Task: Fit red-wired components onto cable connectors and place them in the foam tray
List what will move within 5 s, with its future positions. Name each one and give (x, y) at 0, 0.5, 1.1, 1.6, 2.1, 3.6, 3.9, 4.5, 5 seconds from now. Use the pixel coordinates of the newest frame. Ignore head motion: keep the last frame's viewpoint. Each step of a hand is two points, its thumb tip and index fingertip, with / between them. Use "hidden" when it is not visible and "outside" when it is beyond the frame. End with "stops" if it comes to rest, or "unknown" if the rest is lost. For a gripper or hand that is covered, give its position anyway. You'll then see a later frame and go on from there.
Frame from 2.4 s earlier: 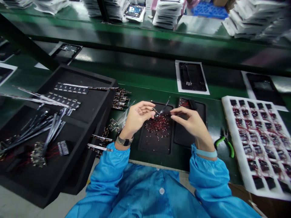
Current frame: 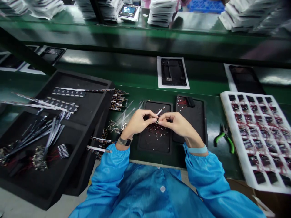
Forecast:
flex cable with small connector board: (157, 116) (157, 116) (148, 94) (183, 89) (212, 84) stops
flex cable with small connector board: hidden hidden hidden hidden hidden (129, 128) (150, 118) (156, 121) (157, 120)
left hand: (157, 120)/(158, 119) (157, 120)/(157, 119) (165, 98)/(163, 83) unknown
right hand: (158, 122)/(159, 124) (157, 122)/(158, 123) (193, 106)/(197, 103) unknown

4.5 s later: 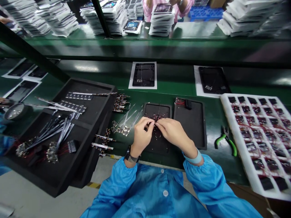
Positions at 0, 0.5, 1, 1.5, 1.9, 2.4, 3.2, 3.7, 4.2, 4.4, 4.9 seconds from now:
flex cable with small connector board: (155, 121) (155, 120) (156, 115) (156, 118) (157, 121) (157, 122) (147, 111) (141, 111) (149, 116) (158, 116) (152, 115)
left hand: (153, 122)/(156, 123) (153, 123)/(155, 122) (151, 120)/(149, 117) (153, 122)/(152, 119) (154, 121)/(151, 117) (154, 122)/(151, 117) (143, 113)/(139, 111) (136, 112)/(133, 110) (147, 117)/(149, 113) (154, 121)/(157, 116) (149, 118)/(148, 116)
right hand: (157, 124)/(158, 128) (158, 124)/(155, 125) (156, 124)/(156, 127) (156, 125)/(157, 128) (156, 126)/(156, 128) (155, 127)/(157, 129) (166, 128)/(165, 127) (154, 126)/(156, 127) (161, 119)/(161, 120) (159, 118)/(160, 119) (160, 115)/(162, 114)

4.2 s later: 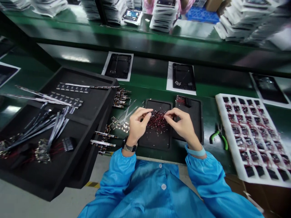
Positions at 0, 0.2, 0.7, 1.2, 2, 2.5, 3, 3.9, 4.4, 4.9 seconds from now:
flex cable with small connector board: (154, 113) (162, 113) (154, 112) (155, 119) (157, 120) (157, 120) (156, 121) (152, 105) (232, 88) (225, 90)
left hand: (152, 113)/(153, 109) (158, 117)/(162, 112) (154, 114)/(152, 112) (155, 117)/(155, 112) (160, 122)/(161, 121) (159, 123)/(160, 121) (160, 125)/(160, 124) (170, 108)/(170, 104) (269, 81)/(272, 77) (248, 96)/(247, 97)
right hand: (165, 116)/(165, 117) (164, 115)/(164, 116) (166, 112)/(166, 111) (166, 117)/(165, 117) (163, 124)/(161, 125) (161, 125)/(161, 127) (160, 127)/(160, 128) (193, 105)/(192, 103) (190, 111)/(189, 110) (194, 111)/(191, 109)

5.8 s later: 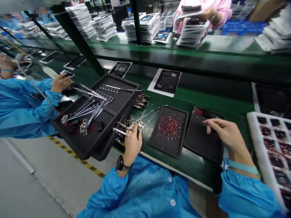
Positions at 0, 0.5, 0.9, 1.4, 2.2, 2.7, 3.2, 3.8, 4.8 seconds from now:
flex cable with small connector board: hidden (137, 124) (143, 123) (163, 122) (179, 120) (180, 123) (179, 125) (179, 125) (164, 101)
left hand: (140, 132)/(139, 124) (138, 128)/(139, 123) (141, 128)/(140, 120) (162, 125)/(160, 123) (177, 123)/(176, 122) (177, 124)/(176, 123) (179, 125)/(176, 124) (178, 125)/(176, 124) (160, 102)/(158, 101)
right hand: (206, 120)/(205, 126) (183, 125)/(180, 127) (178, 127)/(177, 129) (177, 128)/(175, 130) (179, 126)/(177, 128) (178, 128)/(177, 130) (178, 129)/(177, 131) (177, 129)/(178, 132) (178, 127)/(178, 124)

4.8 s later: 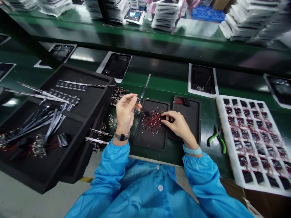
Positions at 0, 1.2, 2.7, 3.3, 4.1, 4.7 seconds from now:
flex cable with small connector board: (142, 95) (150, 106) (159, 119) stops
left hand: (137, 97)/(136, 96) (150, 106)/(148, 100) (160, 123)/(163, 124) stops
right hand: (161, 119)/(161, 116) (163, 115)/(162, 114) (162, 128)/(162, 130) (162, 130)/(162, 131) (162, 126)/(162, 128) (163, 127)/(162, 128)

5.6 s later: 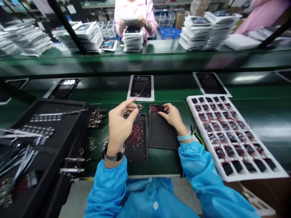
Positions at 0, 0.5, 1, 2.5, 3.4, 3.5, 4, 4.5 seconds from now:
flex cable with small connector board: (140, 107) (212, 78) (200, 90) stops
flex cable with small connector board: hidden hidden hidden (110, 137) (130, 122) (132, 121) (134, 125) (135, 125)
left hand: (138, 108)/(137, 98) (221, 76)/(225, 72) (204, 79)/(203, 81) (106, 142)/(106, 139) (127, 128)/(126, 124) (129, 126)/(128, 122) (133, 129)/(135, 127) (135, 130)/(135, 131)

